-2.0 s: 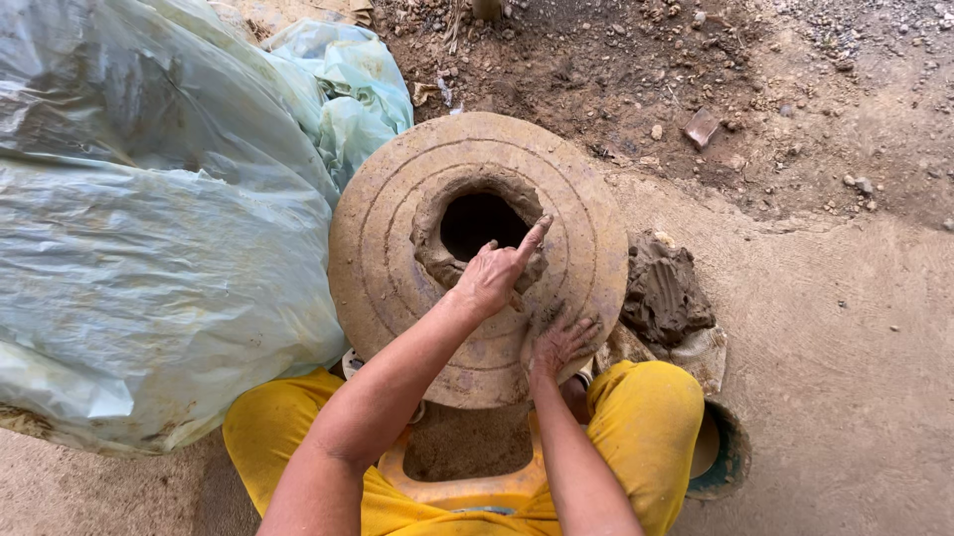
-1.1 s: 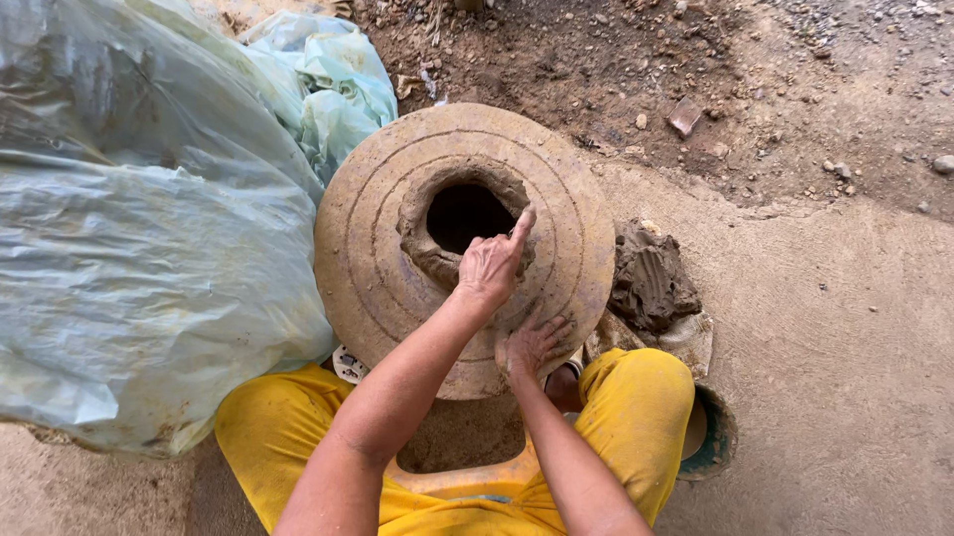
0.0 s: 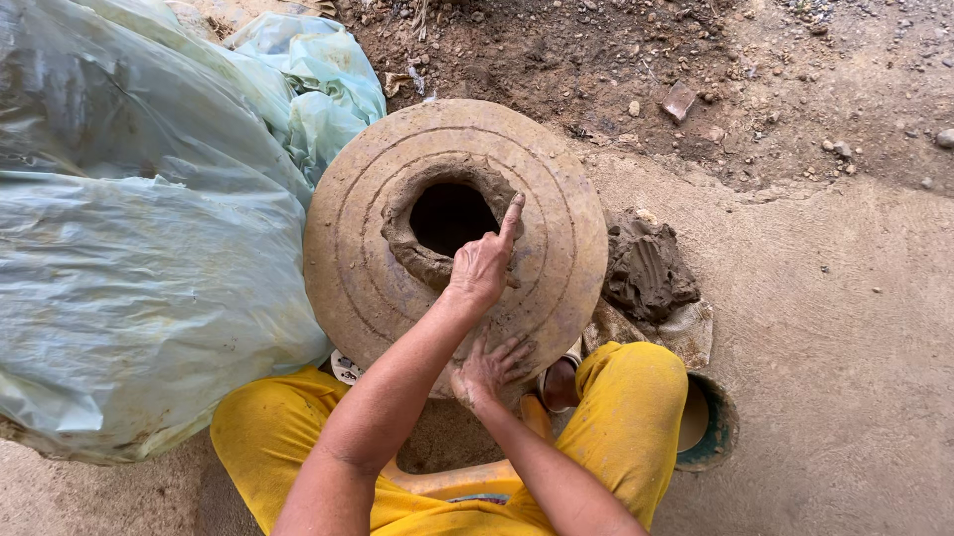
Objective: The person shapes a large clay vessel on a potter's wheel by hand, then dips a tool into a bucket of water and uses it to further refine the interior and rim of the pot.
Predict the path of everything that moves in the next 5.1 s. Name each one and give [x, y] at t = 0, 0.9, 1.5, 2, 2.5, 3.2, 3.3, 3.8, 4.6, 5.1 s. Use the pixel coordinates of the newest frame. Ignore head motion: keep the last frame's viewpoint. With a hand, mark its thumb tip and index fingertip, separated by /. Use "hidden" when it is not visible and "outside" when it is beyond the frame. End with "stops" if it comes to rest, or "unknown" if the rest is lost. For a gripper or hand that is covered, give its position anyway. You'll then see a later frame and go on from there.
wet clay vessel: [452, 222] [448, 222] [463, 217] [463, 218] [467, 217] [467, 212] [466, 214] [468, 211] [470, 204] [463, 208]
left hand: [488, 262]/[517, 195] [488, 257]/[505, 203] [455, 167]/[436, 141] [350, 275]/[286, 251] [346, 292]/[323, 304] [357, 292]/[312, 300] [349, 283]/[311, 289] [391, 348]/[349, 349] [390, 331]/[364, 350] [398, 342]/[372, 377]
right hand: [440, 360]/[489, 323] [423, 378]/[439, 348] [488, 367]/[474, 338] [557, 221]/[557, 230] [542, 245]/[542, 237] [544, 257]/[534, 241] [537, 258]/[527, 232] [536, 258]/[532, 233] [522, 253]/[521, 232] [522, 252]/[523, 229]

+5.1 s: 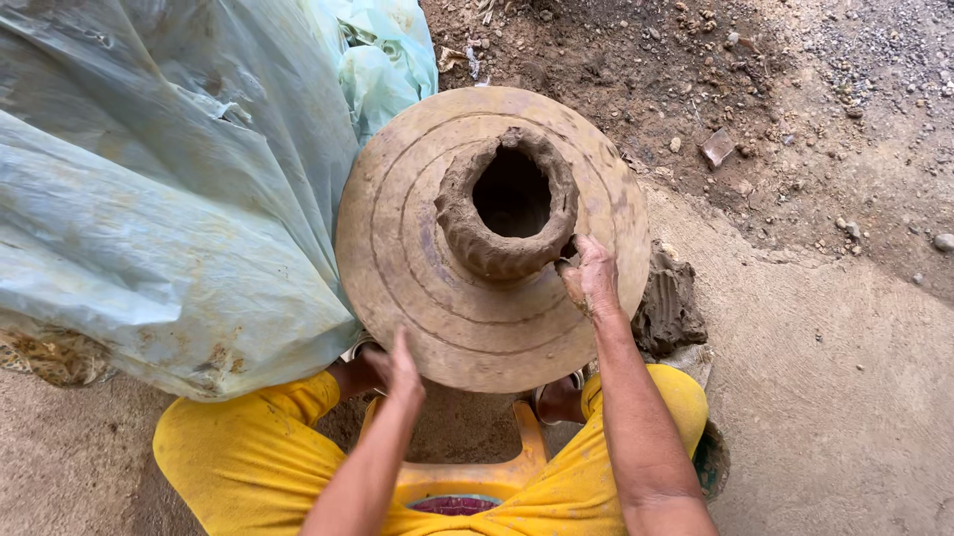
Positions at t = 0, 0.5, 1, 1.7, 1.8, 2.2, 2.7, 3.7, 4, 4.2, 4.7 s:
wet clay vessel: [507, 201] [505, 203] [502, 210] [503, 205] [502, 205] [504, 210] [511, 211] stops
left hand: [402, 322]/[362, 350] [433, 351]/[409, 364] [434, 348]/[400, 366] [429, 347]/[408, 368] [443, 355]/[421, 373] [417, 349]/[371, 347] [462, 369]/[418, 376] [520, 279]/[491, 202] [526, 275]/[541, 248] [526, 277]/[540, 256] [516, 280]/[542, 206]
right hand: [560, 263]/[567, 240] [562, 264]/[567, 243] [561, 264]/[568, 243] [552, 274]/[565, 257] [551, 273]/[565, 254] [560, 279]/[571, 260] [501, 343]/[500, 339] [542, 292]/[531, 269] [561, 306]/[574, 287] [540, 342]/[526, 317] [525, 350]/[518, 333]

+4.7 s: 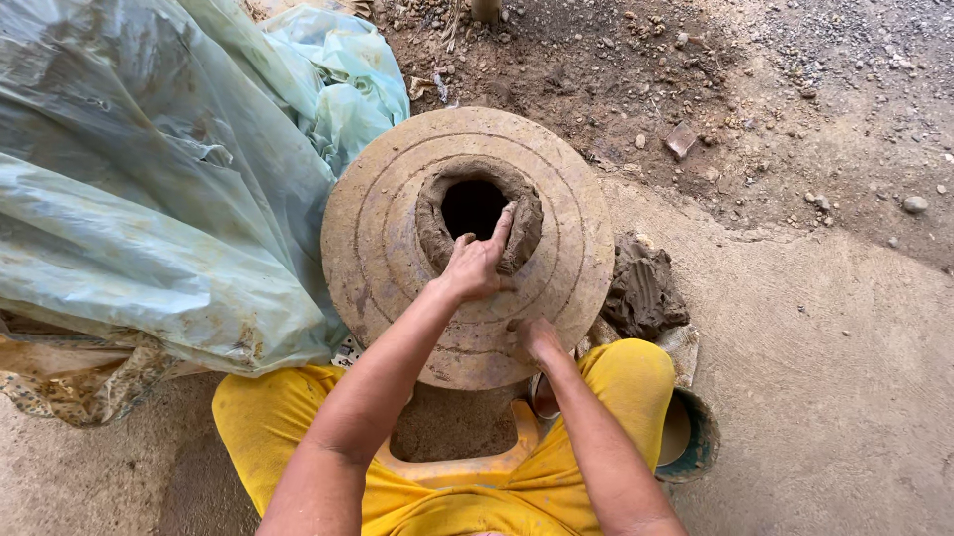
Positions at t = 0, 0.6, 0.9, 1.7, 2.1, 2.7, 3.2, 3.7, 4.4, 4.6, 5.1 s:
left hand: [493, 275]/[504, 204] [502, 254]/[507, 199] [481, 203]/[432, 157] [491, 185]/[485, 116] [494, 246]/[499, 229] [490, 241]/[500, 227] [431, 227]/[424, 197] [459, 287]/[405, 214] [468, 299]/[422, 224] [448, 296]/[425, 224] [446, 295]/[423, 218]
right hand: [517, 345]/[509, 331] [500, 348]/[501, 338] [548, 278]/[551, 269] [567, 208]/[570, 202] [531, 187]/[535, 183] [518, 250]/[519, 247] [508, 259]/[511, 247] [478, 257]/[477, 245] [507, 290]/[494, 286] [524, 264]/[532, 234] [501, 268]/[543, 223]

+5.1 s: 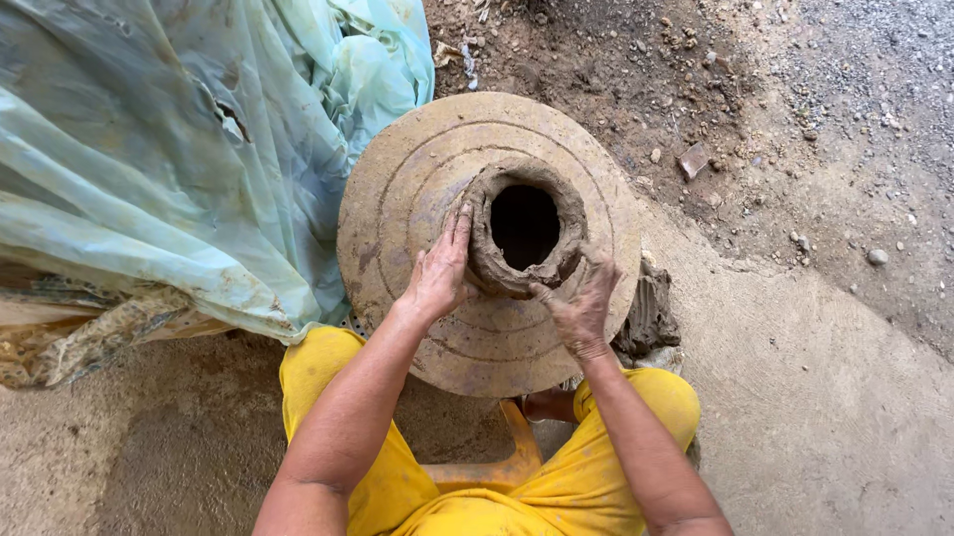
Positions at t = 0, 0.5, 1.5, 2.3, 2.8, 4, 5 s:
left hand: [469, 295]/[463, 209] [463, 288]/[469, 206] [498, 294]/[456, 209] [491, 258]/[485, 206] [501, 295]/[486, 201] [495, 239]/[473, 185] [500, 271]/[477, 190]
right hand: [541, 281]/[594, 243] [562, 267]/[626, 238] [498, 252]/[496, 239] [513, 268]/[510, 261] [508, 274]/[508, 247] [490, 317]/[508, 288] [478, 324]/[520, 285]

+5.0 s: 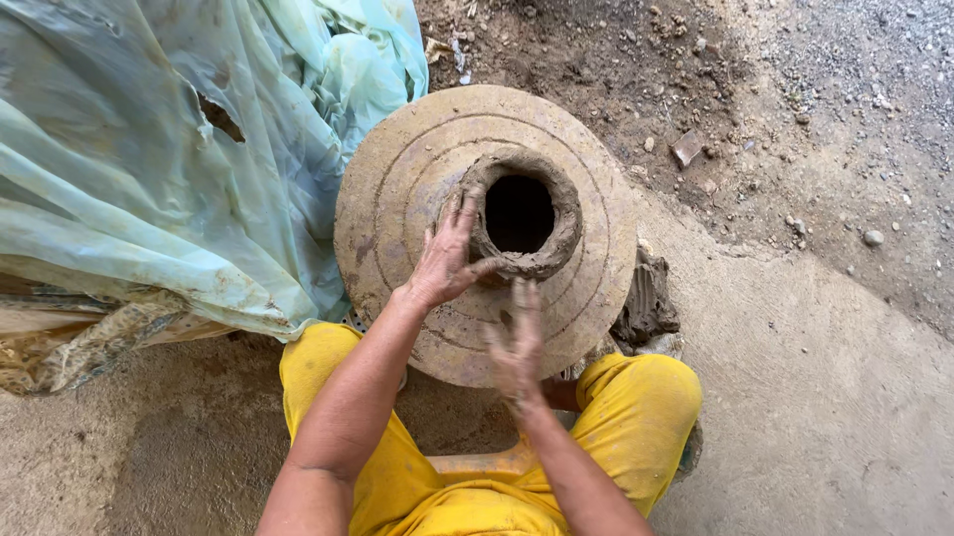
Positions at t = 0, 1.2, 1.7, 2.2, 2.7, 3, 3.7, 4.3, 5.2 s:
wet clay vessel: [517, 214] [501, 225] [507, 226] [506, 218] [499, 219] [495, 219] [499, 210] stops
left hand: [499, 268]/[473, 188] [521, 188]/[551, 132] [531, 184]/[560, 121] [529, 170]/[565, 111] [523, 179]/[558, 113] [528, 170]/[556, 139] [544, 169]/[590, 132] [558, 172]/[599, 152] [539, 178]/[586, 151]
right hand: [479, 322]/[520, 282] [471, 402]/[492, 382] [523, 346]/[548, 310] [479, 376]/[489, 354] [537, 346]/[538, 297] [483, 364]/[496, 336] [504, 351]/[524, 325] [523, 345]/[542, 300] [494, 354]/[507, 327]

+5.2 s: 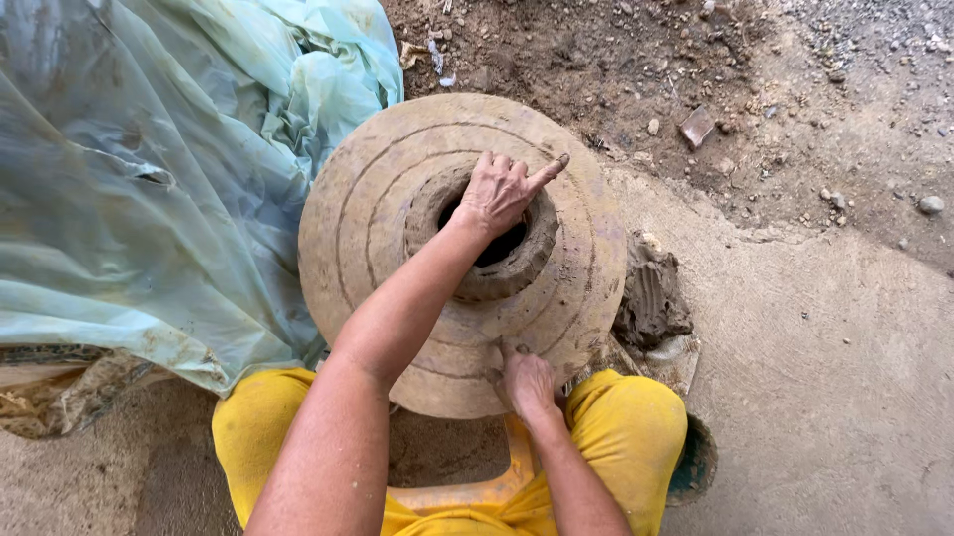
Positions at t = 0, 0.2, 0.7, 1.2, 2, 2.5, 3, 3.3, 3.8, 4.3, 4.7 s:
wet clay vessel: [481, 229] [483, 228] [480, 234] [479, 240] [478, 242] [470, 241] [469, 239] stops
left hand: [517, 185]/[564, 150] [531, 183]/[570, 165] [524, 189]/[562, 162] [519, 205]/[551, 151] [519, 198]/[551, 163] [513, 202]/[552, 141] [522, 197]/[561, 168] [503, 211]/[541, 148] [516, 195]/[557, 165] [502, 191]/[546, 166] [488, 191]/[538, 134]
right hand: [488, 373]/[502, 342] [508, 347]/[516, 328] [494, 369]/[507, 336] [488, 373]/[514, 341] [492, 378]/[505, 338] [469, 382]/[477, 345] [517, 372]/[524, 336] [481, 376]/[503, 345] [509, 361]/[527, 324] [496, 371]/[501, 341] [486, 373]/[510, 348]

